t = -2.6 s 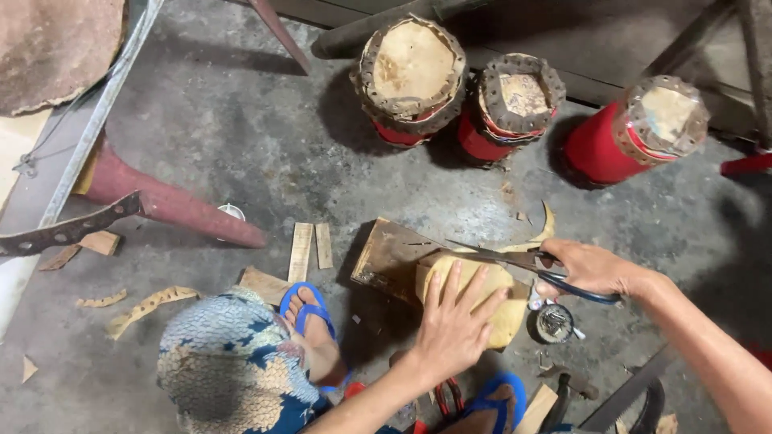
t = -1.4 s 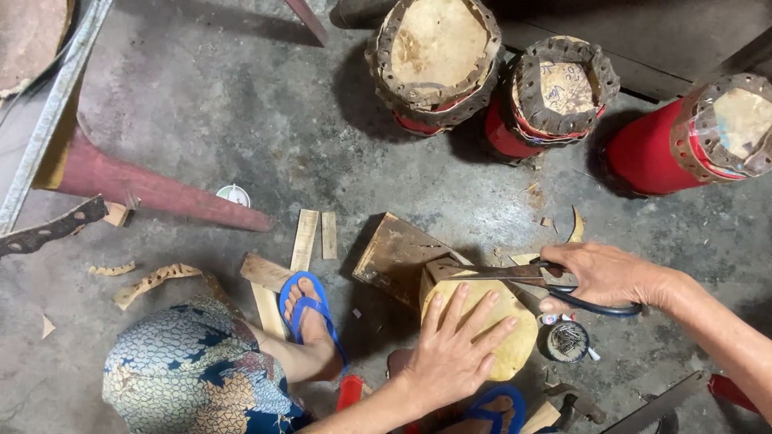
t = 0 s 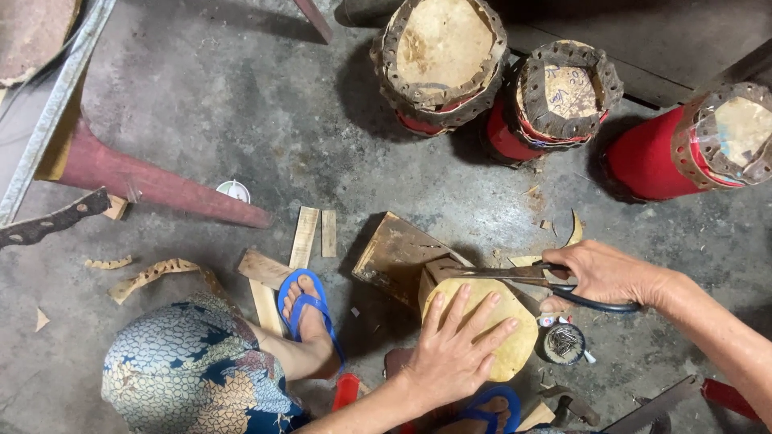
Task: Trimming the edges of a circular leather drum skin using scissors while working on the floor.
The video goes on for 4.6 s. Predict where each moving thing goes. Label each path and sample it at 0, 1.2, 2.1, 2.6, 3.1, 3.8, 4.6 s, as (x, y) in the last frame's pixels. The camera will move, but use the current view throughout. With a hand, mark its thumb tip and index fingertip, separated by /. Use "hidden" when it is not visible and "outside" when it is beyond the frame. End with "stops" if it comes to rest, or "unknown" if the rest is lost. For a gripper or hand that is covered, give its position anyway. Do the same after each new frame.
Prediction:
round yellow leather drum skin: (480, 328) (464, 341) (460, 344) (458, 335) (454, 306) (467, 323) (468, 344)
large dark-handled scissors: (540, 278) (576, 386) (568, 407) (578, 416) (539, 368) (566, 366) (580, 401)
left hand: (491, 356)/(513, 317) (432, 301)/(434, 270) (427, 296)/(443, 279) (418, 287)/(439, 267) (403, 258)/(433, 264) (400, 293)/(428, 280) (417, 300)/(438, 279)
right hand: (540, 309)/(564, 282) (513, 361)/(532, 376) (516, 370)/(528, 381) (529, 376)/(538, 383) (492, 346)/(501, 348) (522, 347)/(532, 347) (520, 372)/(541, 383)

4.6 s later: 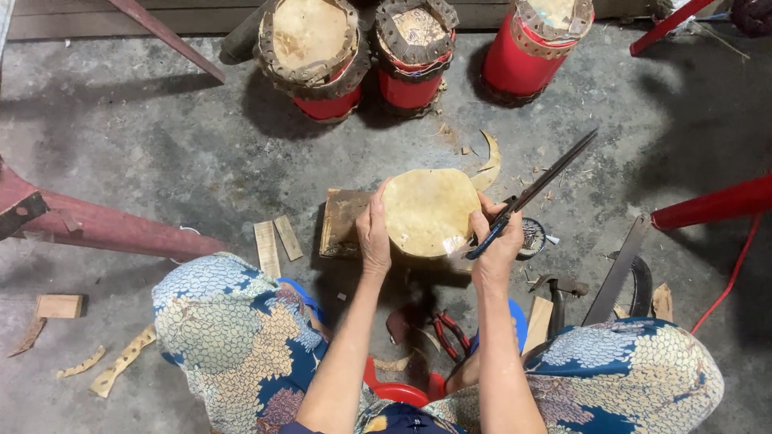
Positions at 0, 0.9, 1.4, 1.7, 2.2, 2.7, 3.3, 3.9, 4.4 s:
round yellow leather drum skin: (429, 213) (431, 212) (431, 214) (431, 210) (431, 208) (431, 209) (432, 209) (430, 207) (419, 176)
large dark-handled scissors: (520, 204) (526, 204) (529, 208) (532, 206) (532, 205) (535, 201) (539, 201) (542, 212) (572, 228)
left hand: (376, 199)/(387, 181) (385, 188)/(396, 174) (386, 189)/(398, 175) (413, 211)/(409, 182) (425, 253)/(430, 229) (427, 257)/(429, 230) (412, 184)/(411, 165) (415, 185)/(413, 167) (383, 176)/(373, 170)
right hand: (473, 209)/(492, 211) (482, 210)/(496, 211) (481, 209)/(495, 209) (481, 208)/(495, 208) (481, 205)/(496, 206) (482, 206)/(497, 206) (483, 207)/(498, 206) (490, 215)/(504, 217) (499, 223)/(514, 225)

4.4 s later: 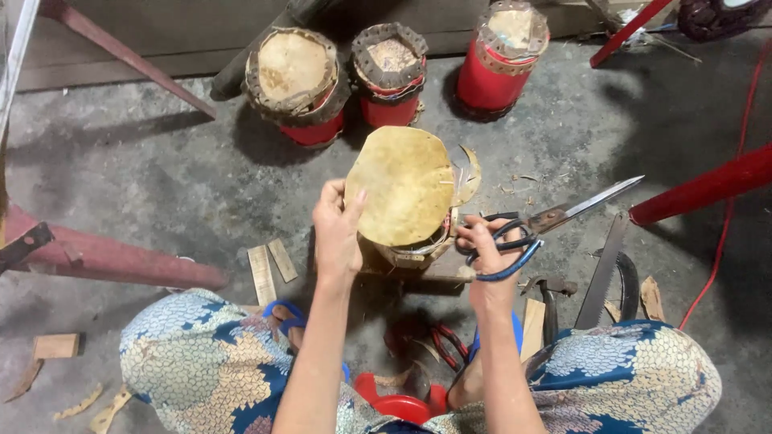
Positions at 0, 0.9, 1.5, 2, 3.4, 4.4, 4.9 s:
round yellow leather drum skin: (399, 186) (391, 204) (388, 221) (448, 248) (447, 228) (404, 201) (306, 183)
large dark-handled scissors: (545, 222) (461, 273) (482, 273) (627, 254) (485, 235) (617, 320) (533, 297)
left hand: (365, 188)/(356, 183) (368, 223)/(370, 203) (370, 233)/(367, 219) (428, 254)/(439, 234) (429, 250)/(436, 243) (386, 219)/(376, 206) (298, 205)/(285, 200)
right hand: (478, 223)/(493, 224) (455, 301)/(450, 279) (473, 287)/(460, 275) (509, 240)/(546, 258) (453, 259)/(472, 261) (567, 323)/(581, 320) (501, 315)/(518, 315)

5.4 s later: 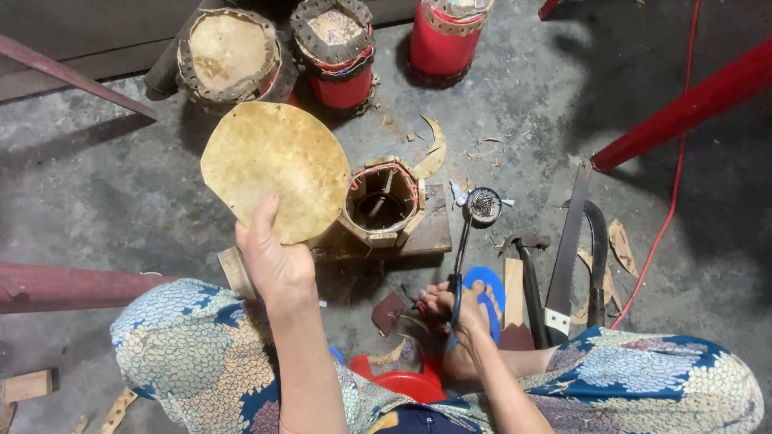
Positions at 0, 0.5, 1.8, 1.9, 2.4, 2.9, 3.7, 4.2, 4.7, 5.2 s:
round yellow leather drum skin: (275, 172) (290, 173) (378, 195) (390, 194) (391, 196) (387, 197) (386, 198) (390, 197) (390, 193) (389, 190)
large dark-handled scissors: (458, 275) (451, 276) (537, 259) stops
left hand: (273, 198)/(248, 194) (286, 199)/(260, 193) (361, 172)/(350, 161) (380, 169)/(370, 153) (346, 176)/(339, 167) (341, 193)/(342, 180) (337, 195)/(341, 177) (369, 185)/(346, 152) (413, 203)/(411, 173) (412, 201)/(412, 173)
right hand: (433, 290)/(440, 289) (436, 298)/(447, 302) (484, 169)/(481, 163) (453, 163)/(450, 147) (442, 193)/(439, 181) (432, 197)/(435, 184) (430, 197)/(432, 181) (432, 196)/(435, 181) (452, 182)/(446, 174) (518, 205)/(520, 204)

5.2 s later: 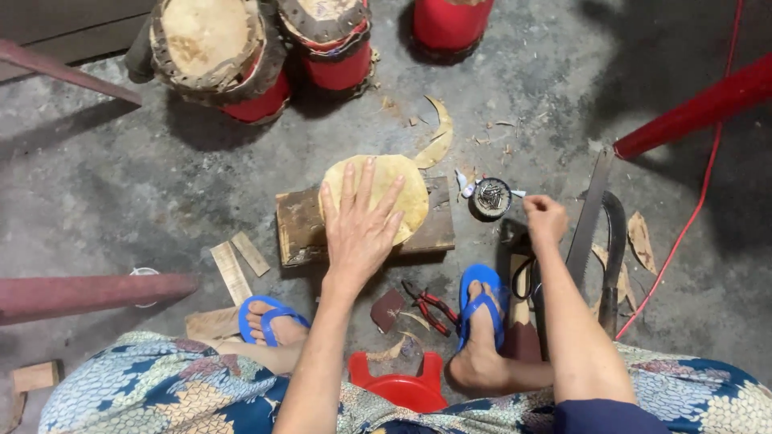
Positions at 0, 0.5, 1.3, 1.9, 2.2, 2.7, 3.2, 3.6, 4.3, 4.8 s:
small metal nail: hidden hidden hidden hidden hidden (509, 196) (488, 162) (463, 170) (419, 222) (410, 225)
right hand: (526, 201)/(529, 200) (509, 208)/(511, 206) (511, 205)/(512, 207) (510, 204)/(510, 204) (510, 206)/(511, 205) (507, 201)/(510, 194) (489, 164)/(492, 156) (465, 173)/(466, 163) (425, 225)/(425, 219) (414, 225)/(411, 222)

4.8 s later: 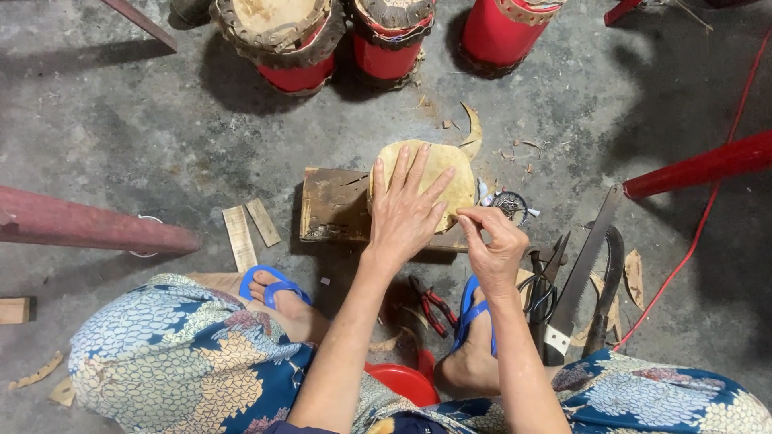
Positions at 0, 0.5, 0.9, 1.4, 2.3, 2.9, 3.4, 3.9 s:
round yellow leather drum skin: (422, 187) (419, 186) (419, 185) (417, 184) (418, 187) (433, 194) (452, 197) (450, 203)
red-handled pliers: (432, 304) (432, 304) (432, 304) (432, 304) (432, 304) hidden hidden (452, 291)
left hand: (444, 202)/(451, 171) (444, 212)/(448, 204) (446, 225)/(446, 218) (450, 225)/(445, 221) (448, 223)/(444, 222) (457, 225)/(449, 231) (475, 236)/(468, 238) (474, 236)/(467, 236)
right hand: (459, 215)/(457, 211) (454, 214)/(452, 212) (453, 216)/(451, 212) (452, 217)/(450, 215) (520, 229)/(518, 222) unknown

